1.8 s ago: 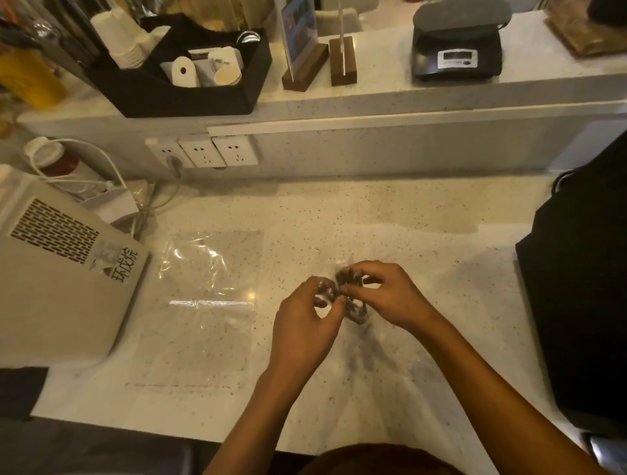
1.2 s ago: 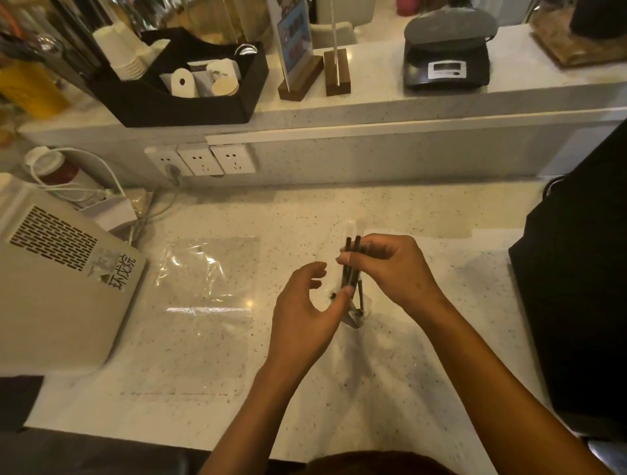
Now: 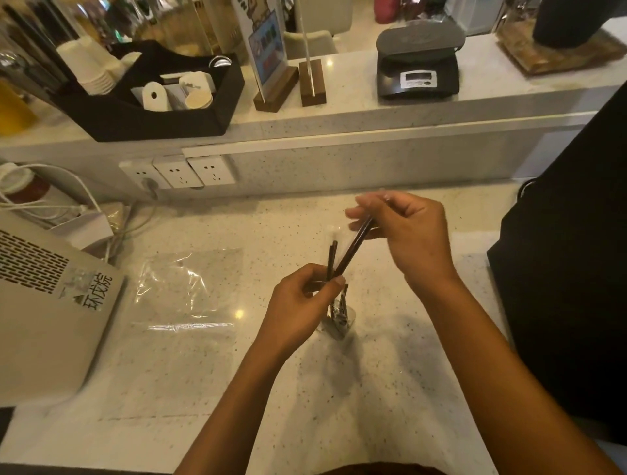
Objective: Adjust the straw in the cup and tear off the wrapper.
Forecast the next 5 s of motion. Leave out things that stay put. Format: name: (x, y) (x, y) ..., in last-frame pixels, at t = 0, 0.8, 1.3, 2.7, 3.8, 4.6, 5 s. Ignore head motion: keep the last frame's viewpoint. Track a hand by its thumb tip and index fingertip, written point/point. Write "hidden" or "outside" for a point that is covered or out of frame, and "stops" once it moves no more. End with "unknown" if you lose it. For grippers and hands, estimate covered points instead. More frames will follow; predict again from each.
wrapped black straw: (351, 251) (365, 239) (349, 296) (356, 300) hidden hidden hidden
bunch of wrapped black straws: (335, 294) (335, 294) (335, 294) (335, 294) (327, 305) (315, 316) (315, 316)
left hand: (340, 276)/(339, 279) (310, 253)/(313, 236) (307, 261)/(300, 264) (309, 326)/(301, 302) (314, 306)/(315, 313) (333, 296)/(324, 267) (330, 275)/(332, 265)
right hand: (365, 192)/(359, 195) (440, 206)/(417, 215) (390, 298)/(375, 337) (368, 276)/(359, 274) (321, 358)/(335, 318) (332, 268)/(333, 267) (327, 247)/(324, 260)

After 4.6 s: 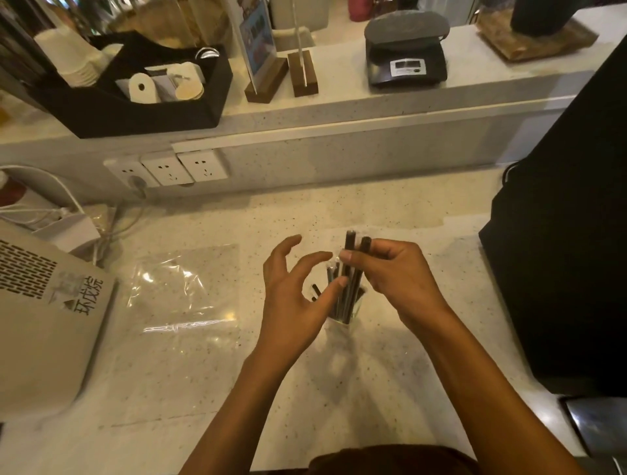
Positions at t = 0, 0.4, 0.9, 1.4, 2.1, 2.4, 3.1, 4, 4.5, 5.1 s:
bunch of wrapped black straws: (331, 291) (331, 291) (331, 291) (339, 289) (339, 291) (336, 288) (333, 286) (340, 291) (334, 288) (350, 288)
left hand: (344, 278)/(333, 250) (338, 259)/(339, 249) (281, 258)/(291, 240) (338, 284)/(337, 262) (337, 275)/(339, 272) (332, 271)/(328, 264) (336, 258)/(329, 258) (345, 275)/(343, 276) (334, 330)/(321, 286) (353, 323)/(349, 295)
right hand: (341, 250)/(341, 250) (335, 230)/(332, 244) (347, 277)/(340, 273) (336, 313)/(336, 300) (348, 281)/(348, 276) (355, 265)/(352, 260) (339, 273)/(337, 271) (347, 269)/(346, 269) (304, 309)/(342, 256) (315, 312)/(335, 274)

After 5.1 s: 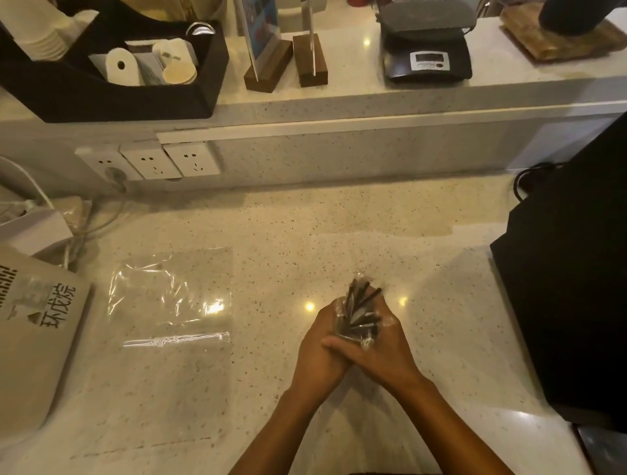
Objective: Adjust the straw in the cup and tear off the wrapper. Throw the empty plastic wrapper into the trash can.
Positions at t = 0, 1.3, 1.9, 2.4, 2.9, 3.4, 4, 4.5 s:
clear plastic bag: (163, 348) (163, 348) (163, 348) (163, 348) (166, 346) (165, 346) (148, 345) (141, 353)
clear cup: (357, 333) (370, 213) stops
bunch of wrapped black straws: (360, 309) (380, 186) stops
left hand: (360, 343)/(355, 312) (354, 270)/(337, 253) (165, 424)/(183, 473) (105, 401)/(92, 383) (135, 367)/(121, 328) (101, 329)/(93, 326) (81, 320)/(90, 320) (54, 331)/(53, 303)
right hand: (322, 336)/(343, 292) (367, 256)/(414, 233) (255, 360)/(250, 351) (207, 355)/(221, 316) (206, 362)/(228, 318) (216, 334)/(246, 314) (215, 325)/(211, 330) (217, 316)/(210, 319)

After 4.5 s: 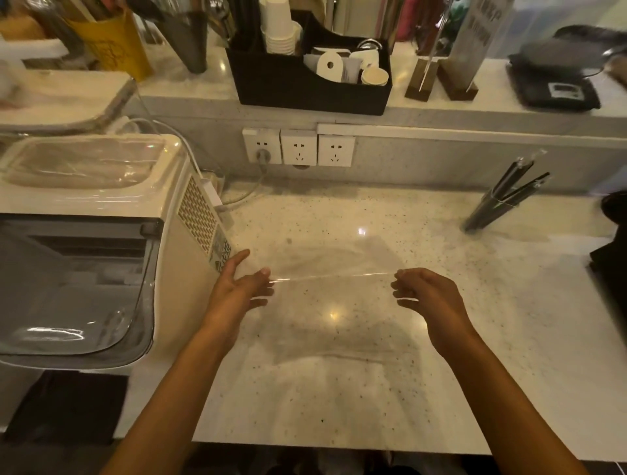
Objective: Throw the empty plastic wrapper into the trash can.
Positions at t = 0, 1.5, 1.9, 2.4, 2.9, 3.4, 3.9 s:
clear plastic bag: (333, 299) (517, 332) (525, 377) (619, 448) outside outside outside
left hand: (265, 271)/(252, 251) (517, 304)/(506, 308) (509, 342)/(498, 334) (553, 398)/(550, 370) (605, 443)/(606, 428) outside outside
right hand: (402, 274)/(394, 276) (592, 339)/(547, 326) (587, 390)/(579, 373) outside outside outside outside

